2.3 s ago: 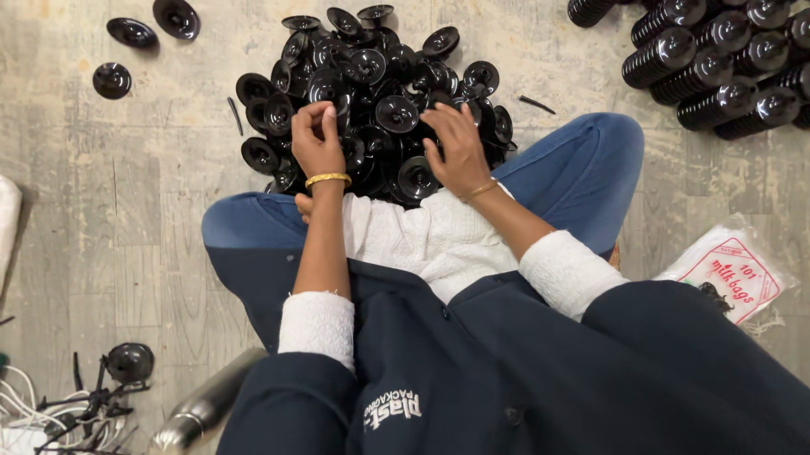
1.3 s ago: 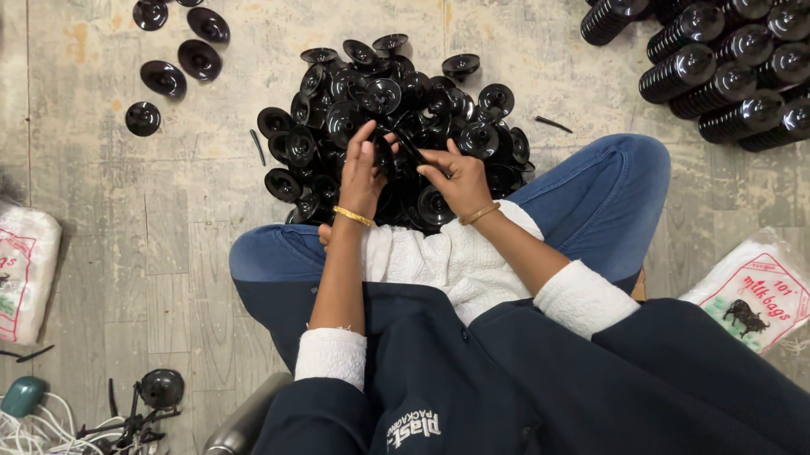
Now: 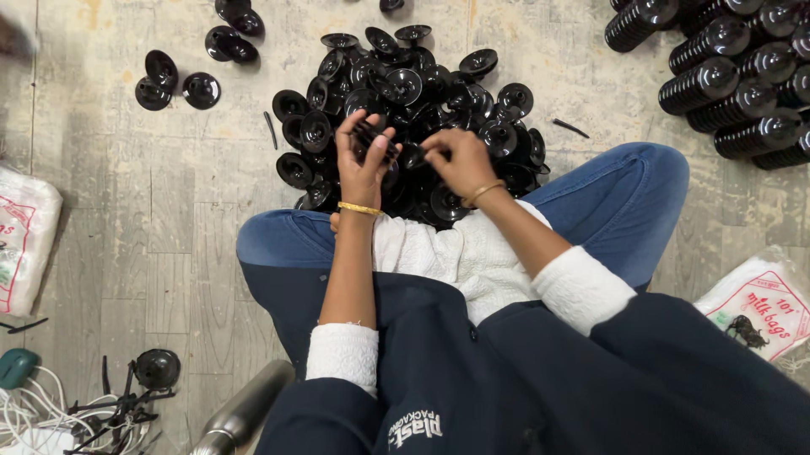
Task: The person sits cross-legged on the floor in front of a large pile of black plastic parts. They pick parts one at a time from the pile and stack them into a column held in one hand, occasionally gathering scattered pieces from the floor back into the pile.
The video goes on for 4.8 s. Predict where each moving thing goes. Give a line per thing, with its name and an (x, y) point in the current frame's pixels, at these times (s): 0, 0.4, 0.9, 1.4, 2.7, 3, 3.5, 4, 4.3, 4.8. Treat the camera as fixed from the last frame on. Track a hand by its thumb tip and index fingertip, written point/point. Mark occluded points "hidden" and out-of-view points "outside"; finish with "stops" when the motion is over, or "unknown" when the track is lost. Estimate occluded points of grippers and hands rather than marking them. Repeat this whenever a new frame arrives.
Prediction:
stack of black plastic discs: (370, 138) (393, 143) (379, 145) (403, 147) (413, 146) (407, 144) (412, 137) (404, 138) (407, 138) (393, 134)
black plastic disc: hidden hidden (428, 112) (441, 134) hidden hidden hidden hidden hidden hidden
black plastic disc: hidden hidden hidden hidden (437, 130) (503, 81) hidden hidden hidden hidden
left hand: (384, 139)/(362, 112) (410, 149)/(388, 111) (401, 146)/(377, 117) (422, 157)/(404, 118) (408, 156)/(410, 118) (390, 150)/(401, 112) (399, 146)/(401, 110) (409, 140)/(400, 111) (419, 147)/(402, 106) (417, 143)/(396, 107)
right hand: (428, 155)/(426, 146) (423, 141)/(422, 131) (422, 120)/(432, 91) (462, 128)/(454, 117) (447, 110)/(445, 102) (522, 65)/(525, 52) (785, 310)/(782, 301) (427, 143)/(417, 106) (428, 135)/(420, 109) (452, 145)/(439, 116)

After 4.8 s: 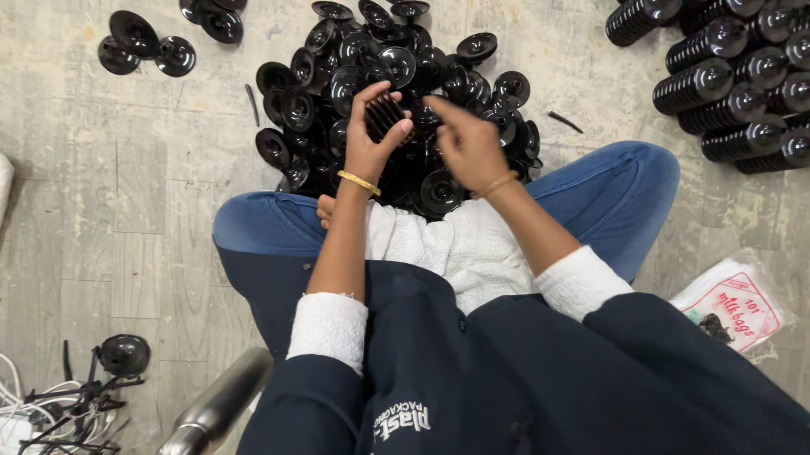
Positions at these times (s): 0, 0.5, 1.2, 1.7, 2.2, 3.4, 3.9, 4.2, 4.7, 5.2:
stack of black plastic discs: (385, 116) (389, 121) (395, 123) (397, 122) (492, 120) (403, 97) (392, 101) (400, 104) (390, 92) (412, 96)
black plastic disc: hidden hidden hidden hidden hidden hidden (444, 97) (421, 72) (396, 68) hidden
left hand: (410, 127)/(389, 87) (415, 134)/(391, 92) (416, 136)/(392, 95) (412, 131)/(390, 93) (366, 109)/(346, 72) (374, 108)/(377, 79) (365, 108)/(370, 81) (370, 108)/(382, 85) (356, 100)/(370, 76) (372, 103)/(388, 85)
right hand: (446, 131)/(433, 99) (474, 136)/(478, 111) (419, 118)/(416, 88) (410, 159)/(412, 103) (475, 143)/(507, 101) (443, 114)/(430, 58) (449, 117)/(455, 97) (445, 75)/(445, 63) (446, 106)/(438, 84) (447, 86)/(439, 65)

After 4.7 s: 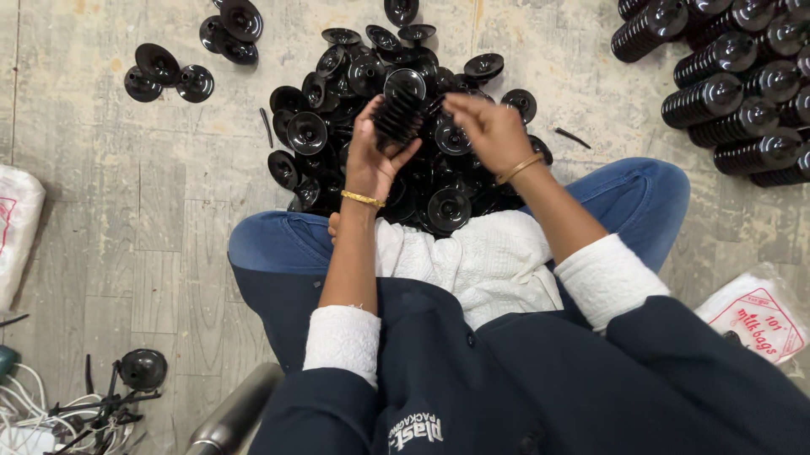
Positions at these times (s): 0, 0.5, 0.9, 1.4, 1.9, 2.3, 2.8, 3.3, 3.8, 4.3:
stack of black plastic discs: (399, 111) (420, 114) (416, 113) (407, 122) (407, 121) (417, 116) (423, 116) (422, 115) (422, 113) (447, 117)
black plastic disc: hidden hidden hidden hidden (457, 94) (432, 97) hidden hidden hidden hidden
left hand: (366, 120)/(380, 96) (381, 123)/(397, 105) (376, 121)/(402, 106) (371, 123)/(389, 101) (370, 125)/(389, 103) (374, 122)/(397, 106) (382, 122)/(403, 102) (382, 120)/(401, 99) (383, 120)/(400, 99) (398, 132)/(418, 111)
right hand: (454, 124)/(446, 102) (454, 104)/(447, 84) (454, 112)/(439, 93) (497, 92)/(480, 78) (467, 97)/(471, 85) (454, 112)/(449, 96) (455, 115)/(454, 97) (443, 124)/(450, 93) (433, 135)/(444, 88) (445, 154)/(454, 84)

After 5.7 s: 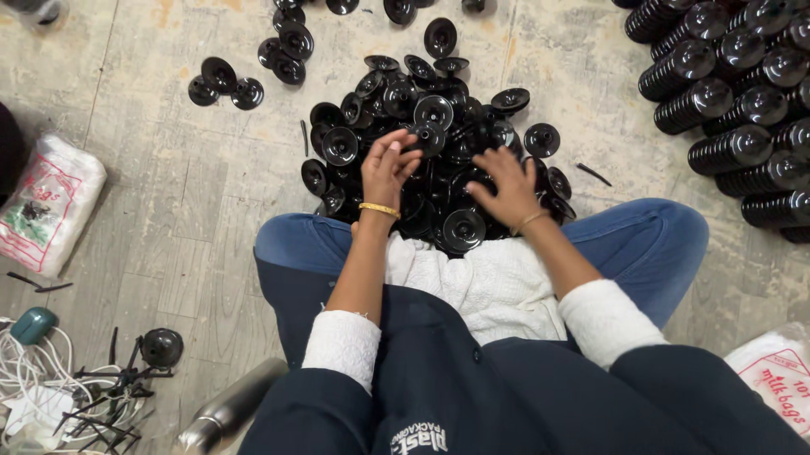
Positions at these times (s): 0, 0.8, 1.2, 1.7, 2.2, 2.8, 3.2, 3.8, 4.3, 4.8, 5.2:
stack of black plastic discs: hidden hidden hidden hidden hidden (374, 145) (429, 162) (432, 157) (435, 162) (415, 154) (423, 155)
black plastic disc: hidden hidden hidden hidden hidden hidden hidden (473, 160) (445, 158) hidden hidden
left hand: (395, 145)/(401, 132) (359, 150)/(336, 132) (337, 139)/(307, 126) (395, 153)/(371, 121) (377, 157)/(376, 122) (386, 141)/(370, 141) (439, 167)/(429, 142) (432, 157)/(431, 130) (449, 170)/(443, 134) (435, 151)/(419, 123) (436, 155)/(413, 119)
right hand: (470, 189)/(476, 159) (478, 181)/(472, 161) (482, 177)/(479, 158) (483, 180)/(482, 160) (486, 176)/(485, 158) (484, 176)/(486, 158) (465, 180)/(481, 140) (480, 149)/(477, 134) (449, 153)/(448, 158) (507, 127)/(506, 119) (446, 154)/(447, 147)

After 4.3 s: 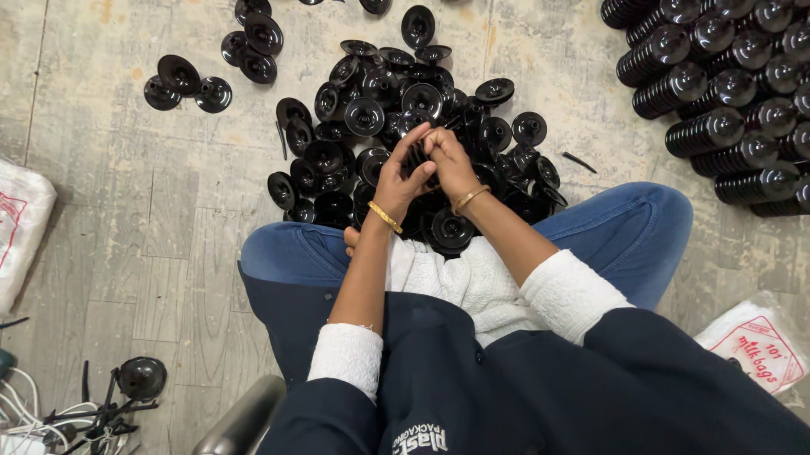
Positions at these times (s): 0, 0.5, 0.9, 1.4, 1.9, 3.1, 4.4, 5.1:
stack of black plastic discs: (418, 157) (397, 150) (405, 150) (405, 154) (403, 158) (393, 158) (394, 144) (390, 145)
left hand: (434, 165)/(425, 128) (418, 146)/(399, 117) (419, 150)/(392, 113) (406, 149)/(398, 124) (377, 143)/(395, 126) (393, 148)/(385, 128) (399, 138)/(386, 118) (393, 138)/(379, 118)
right hand: (429, 146)/(430, 152) (487, 117)/(485, 109) (430, 149)/(430, 142) (433, 158)/(430, 149) (430, 160)/(422, 151) (450, 122)/(462, 119) (423, 141)/(417, 126) (460, 150)/(459, 127)

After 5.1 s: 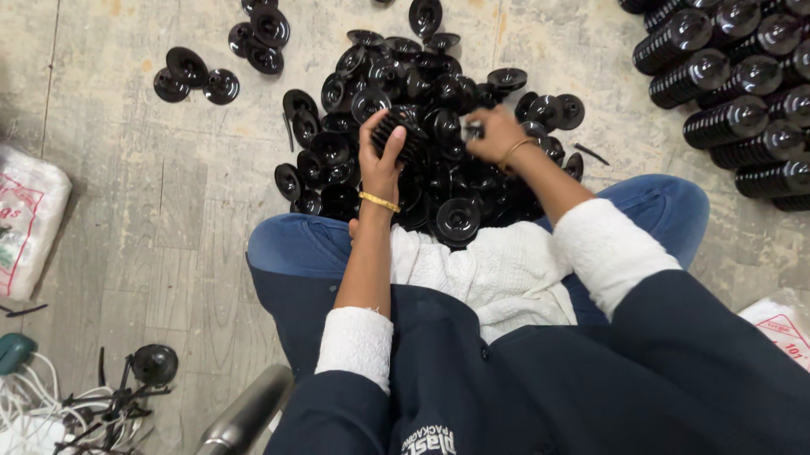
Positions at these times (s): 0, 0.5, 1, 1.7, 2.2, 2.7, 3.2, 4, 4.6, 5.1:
stack of black plastic discs: (397, 136) (426, 152) (431, 157) (432, 161) (430, 151) (429, 142) (425, 148) (440, 157) (436, 144) (449, 146)
black plastic disc: (566, 111) (566, 111) (566, 111) (566, 111) (560, 110) (461, 113) hidden hidden hidden hidden
left hand: (401, 129)/(387, 110) (436, 155)/(431, 127) (437, 156)/(434, 128) (437, 159)/(435, 133) (422, 147)/(422, 123) (425, 149)/(415, 123) (419, 146)/(417, 118) (422, 151)/(429, 132) (412, 140)/(421, 115) (417, 148)/(433, 126)
right hand: (468, 142)/(468, 118) (448, 115)/(439, 126) (442, 131)/(423, 112) (427, 122)/(406, 110) (533, 91)/(551, 67) (459, 112)/(464, 100) (458, 151)/(440, 133) (466, 116)/(462, 101) (480, 168)/(466, 121) (446, 185)/(442, 147)

